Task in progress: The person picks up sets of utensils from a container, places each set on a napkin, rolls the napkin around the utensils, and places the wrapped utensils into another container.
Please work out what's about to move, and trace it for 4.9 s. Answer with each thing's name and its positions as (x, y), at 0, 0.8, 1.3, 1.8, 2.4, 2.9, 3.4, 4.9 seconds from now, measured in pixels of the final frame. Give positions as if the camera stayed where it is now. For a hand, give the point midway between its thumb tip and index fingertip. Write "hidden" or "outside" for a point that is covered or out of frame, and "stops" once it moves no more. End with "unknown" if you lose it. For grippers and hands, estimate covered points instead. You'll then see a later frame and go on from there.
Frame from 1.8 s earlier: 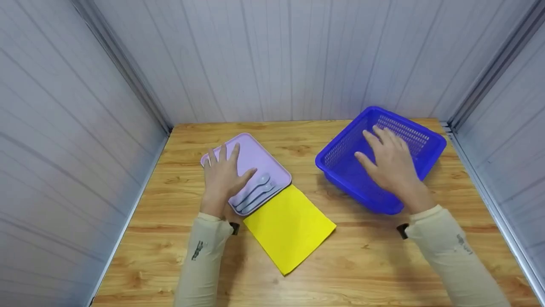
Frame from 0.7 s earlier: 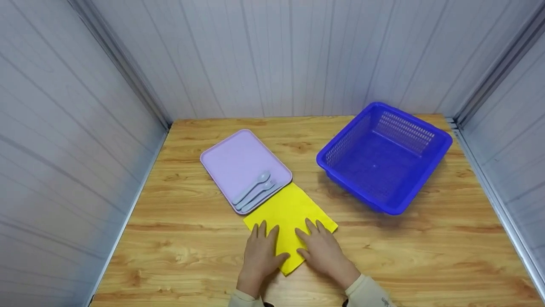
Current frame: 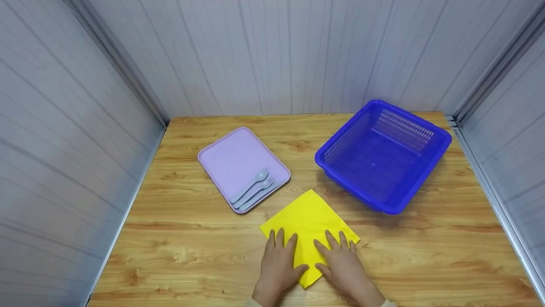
pale blue plastic spoon: (250, 185) (250, 185) (252, 184) (252, 183) (277, 200) (298, 225) (301, 231) (300, 237)
left hand: (300, 249) (253, 207) (244, 184) (247, 183) (272, 205) (294, 226) (300, 230) (250, 191)
right hand: (312, 252) (316, 252) (322, 254) (324, 253) unknown

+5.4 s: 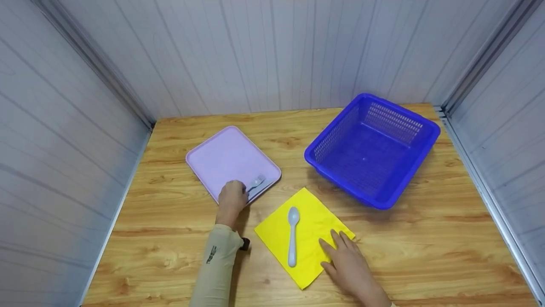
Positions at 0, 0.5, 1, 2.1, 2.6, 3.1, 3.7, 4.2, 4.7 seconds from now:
pale blue plastic fork: (247, 190) (258, 193) (301, 221) (305, 230) stops
left hand: (243, 190) (258, 192) (297, 220) (290, 231) (293, 226) (258, 192) (249, 198) (249, 191) (246, 191)

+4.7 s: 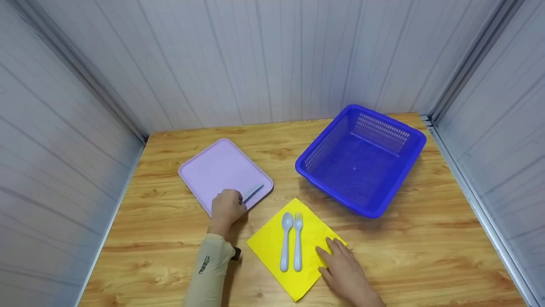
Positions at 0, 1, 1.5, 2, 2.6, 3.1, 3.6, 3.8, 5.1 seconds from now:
pale blue plastic knife: (244, 200) (291, 221) (305, 232) (305, 236) stops
left hand: (238, 203) (292, 225) (307, 234) (309, 240) (274, 243) (279, 262) (283, 263) (282, 258) (298, 275)
right hand: (315, 258) (314, 257) (316, 257) (316, 256) (314, 260) (300, 284) (299, 261) (300, 254) (300, 252)

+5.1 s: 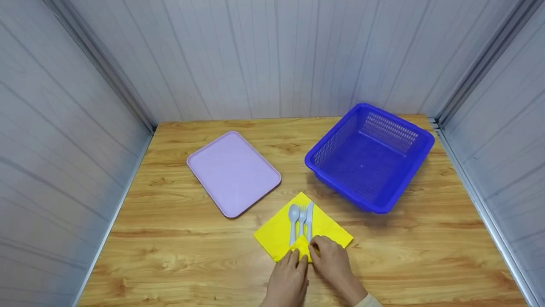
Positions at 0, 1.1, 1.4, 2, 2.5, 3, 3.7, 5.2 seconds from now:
yellow napkin: (303, 233) (293, 232) (287, 231) (288, 229) stops
left hand: (304, 267) (308, 268) (305, 270) (295, 266) (293, 246) (294, 244) (294, 248) (270, 231)
right hand: (307, 244) (308, 236) (290, 235) (283, 241) (289, 237) (292, 227) (294, 211) (290, 240)

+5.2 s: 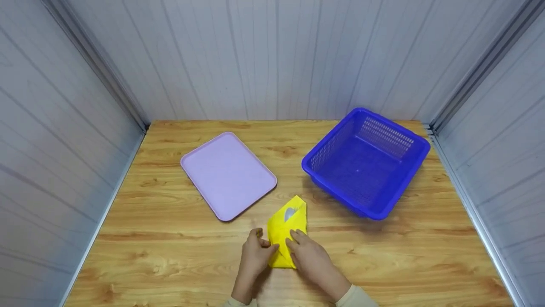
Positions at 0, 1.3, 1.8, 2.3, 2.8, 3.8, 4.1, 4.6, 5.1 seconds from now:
yellow napkin: (287, 234) (299, 228) (300, 230) (301, 232) (301, 232) (301, 232) (299, 233) stops
left hand: (265, 236) (303, 237) (309, 236) (301, 240) (304, 242) (296, 228) stops
right hand: (285, 245) (299, 242) (305, 240) (308, 239) (310, 238) (298, 247) (297, 247) (299, 243) (302, 238)

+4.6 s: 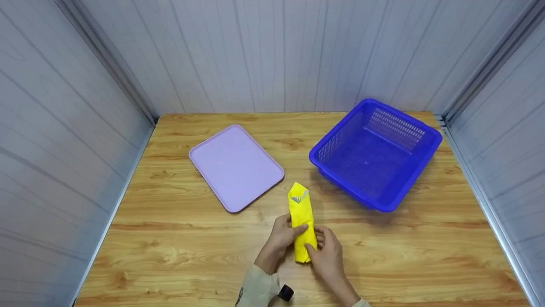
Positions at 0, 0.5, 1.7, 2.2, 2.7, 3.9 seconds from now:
yellow napkin: (301, 223) (302, 225) (356, 153) (356, 162) stops
left hand: (303, 218) (303, 219) (348, 148) (351, 174) stops
right hand: (306, 234) (309, 229) (359, 155) (364, 169) stops

